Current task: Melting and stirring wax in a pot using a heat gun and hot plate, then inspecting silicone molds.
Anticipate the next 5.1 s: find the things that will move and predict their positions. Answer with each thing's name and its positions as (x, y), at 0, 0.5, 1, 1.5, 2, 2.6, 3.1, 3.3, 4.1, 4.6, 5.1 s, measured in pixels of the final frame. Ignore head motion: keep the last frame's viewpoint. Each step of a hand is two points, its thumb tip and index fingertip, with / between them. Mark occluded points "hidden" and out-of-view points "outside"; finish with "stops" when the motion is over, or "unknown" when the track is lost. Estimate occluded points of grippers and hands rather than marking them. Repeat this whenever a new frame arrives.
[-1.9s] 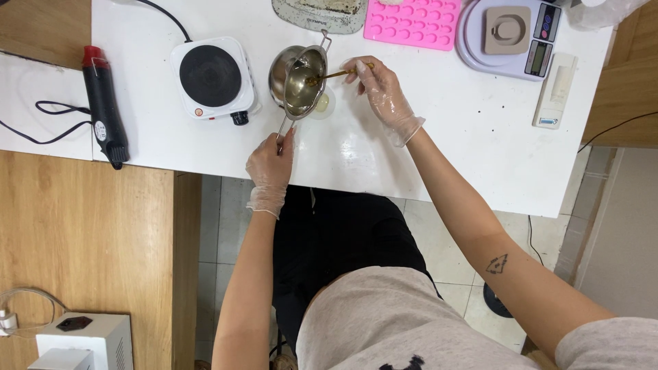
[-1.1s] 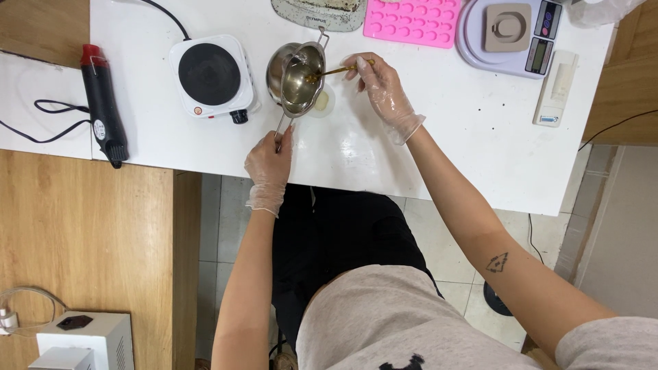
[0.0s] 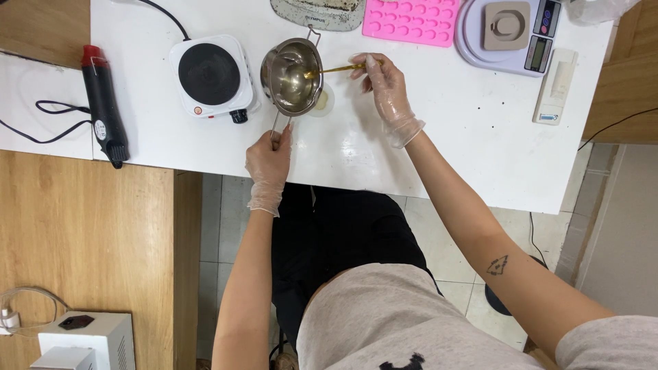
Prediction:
steel melting pot: (292, 77) (293, 76) (295, 75) (245, 71) (177, 51) (172, 26) stops
gold spoon: (337, 69) (360, 84) (352, 91) (305, 50) (214, 60) (204, 26) stops
left hand: (289, 130)/(284, 149) (291, 128)/(284, 149) (295, 127)/(289, 148) (260, 122)/(268, 149) (196, 101)/(209, 126) (175, 108)/(193, 114) (188, 169)/(206, 169) (185, 162)/(203, 164) (192, 158)/(208, 158) (208, 158)/(222, 158) (282, 155)/(292, 167)
right hand: (369, 57)/(355, 62) (394, 74)/(380, 79) (385, 81)/(371, 85) (345, 48)/(327, 47) (218, 68)/(211, 59) (260, 81)/(259, 79) (251, 69)/(237, 65) (242, 61)/(233, 63) (220, 52)/(206, 50) (227, 53)/(219, 52) (294, 111)/(277, 98)

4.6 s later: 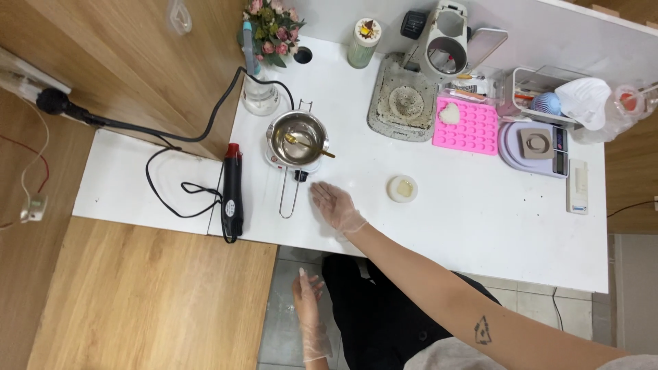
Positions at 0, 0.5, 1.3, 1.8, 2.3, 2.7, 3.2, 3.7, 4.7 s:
left hand: (302, 273)/(306, 272) (365, 270)/(369, 281) (596, 274)/(589, 288) (645, 249)/(639, 259) (625, 232)/(622, 240) outside outside outside outside
right hand: (330, 186)/(318, 183) (423, 238)/(398, 226) outside outside outside outside outside outside outside

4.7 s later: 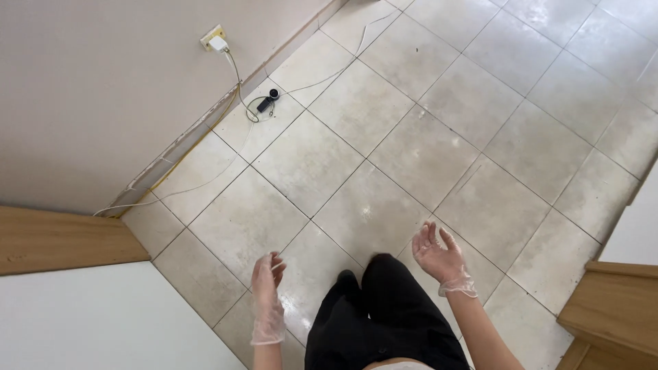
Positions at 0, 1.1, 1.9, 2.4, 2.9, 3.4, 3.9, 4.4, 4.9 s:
black handheld fan: (267, 101) (267, 101) (289, 131) (281, 127) (253, 148) (256, 217) (215, 297) outside outside
white charging cable: (314, 84) (314, 84) (314, 84) (296, 122) (288, 140) (286, 208) (255, 259) (240, 341) outside
left hand: (269, 258)/(279, 255) (298, 159)/(293, 160) (293, 144)/(286, 142) (297, 131)/(279, 133) (270, 136)/(262, 141) (275, 205)/(261, 217) (233, 294)/(221, 314) outside outside
right hand: (441, 232)/(434, 225) (363, 140)/(354, 134) (367, 155)/(357, 146) (298, 105)/(297, 114) (267, 127)/(279, 128) (269, 197)/(277, 196) (232, 244)/(245, 237) (233, 329)/(238, 332) outside

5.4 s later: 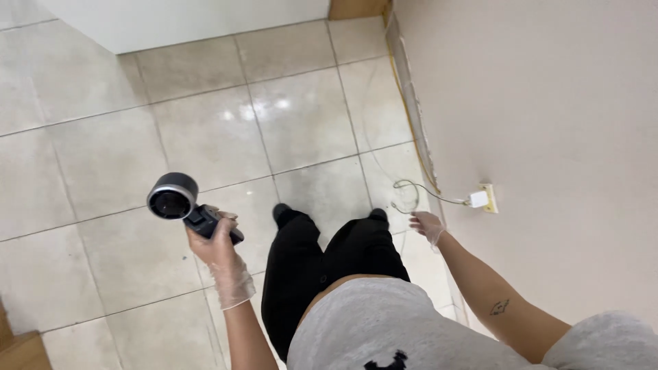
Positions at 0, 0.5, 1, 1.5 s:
black handheld fan: (188, 208) outside outside (121, 277)
left hand: (236, 223)/(217, 212) outside outside (105, 298)/(124, 280)
right hand: (416, 214)/(413, 217) (380, 207)/(381, 210) (218, 356)/(219, 358) (139, 284)/(147, 280)

